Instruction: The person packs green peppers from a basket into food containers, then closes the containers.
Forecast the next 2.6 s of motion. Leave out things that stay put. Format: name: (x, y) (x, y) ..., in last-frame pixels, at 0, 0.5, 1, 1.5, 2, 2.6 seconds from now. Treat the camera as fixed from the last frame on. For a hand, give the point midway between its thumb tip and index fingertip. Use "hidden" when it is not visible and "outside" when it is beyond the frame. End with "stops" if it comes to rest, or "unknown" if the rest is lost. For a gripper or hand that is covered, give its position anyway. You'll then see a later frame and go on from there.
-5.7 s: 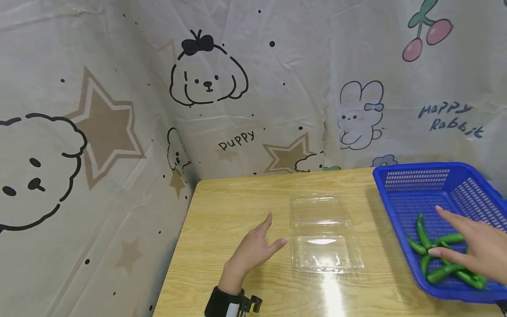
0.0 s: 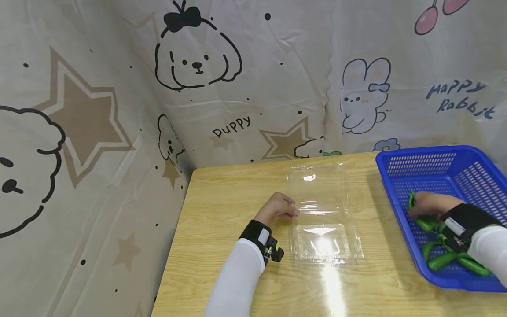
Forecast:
pair of green peppers: hidden hidden hidden (330, 228) (322, 238) (325, 242)

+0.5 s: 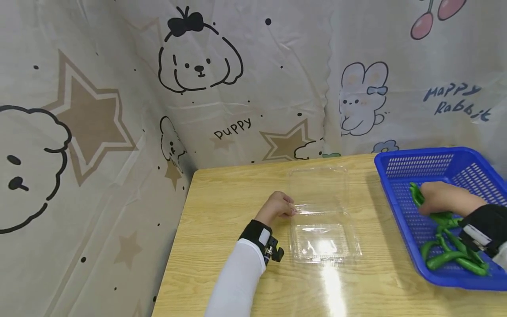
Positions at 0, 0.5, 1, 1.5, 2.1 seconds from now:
pair of green peppers: hidden hidden (329, 228) (321, 237) (324, 242)

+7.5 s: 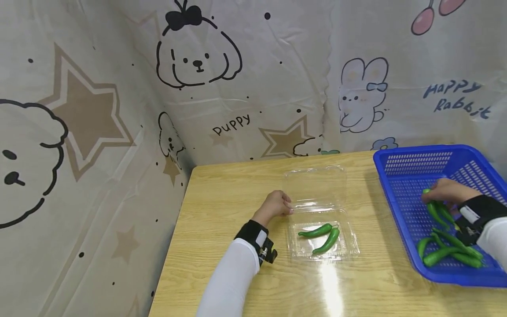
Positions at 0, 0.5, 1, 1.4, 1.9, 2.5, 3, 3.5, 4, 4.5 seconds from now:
pair of green peppers: (438, 210) (416, 208) (393, 206) (373, 204) (326, 220) (315, 241) (312, 241) (311, 241) (316, 239) (321, 237)

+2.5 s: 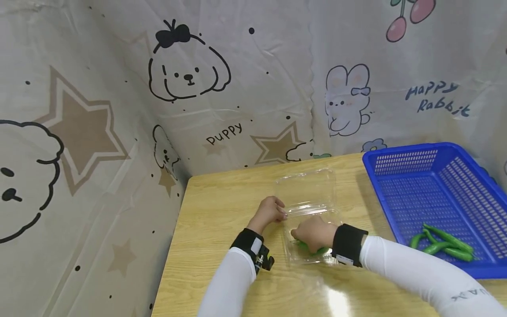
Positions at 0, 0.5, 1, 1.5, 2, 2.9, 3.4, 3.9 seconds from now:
right hand: (301, 240) (301, 240) (304, 242) (304, 239) (320, 230) (359, 197) (382, 207) (407, 225)

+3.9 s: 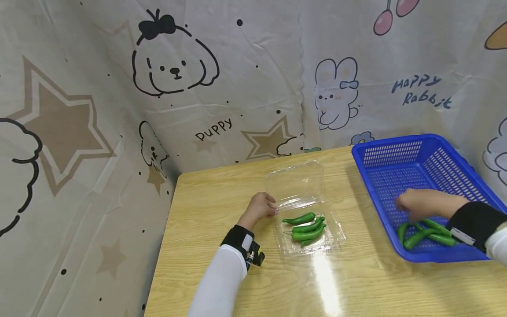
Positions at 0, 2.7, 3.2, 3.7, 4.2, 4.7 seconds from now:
pair of green peppers: (413, 236) hidden (405, 212) (401, 198) (377, 196) (346, 206)

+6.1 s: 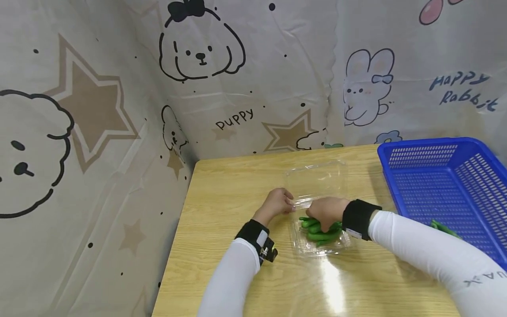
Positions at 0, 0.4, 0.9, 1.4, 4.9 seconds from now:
right hand: (314, 222) (316, 227) (315, 223) (327, 206) (429, 222)

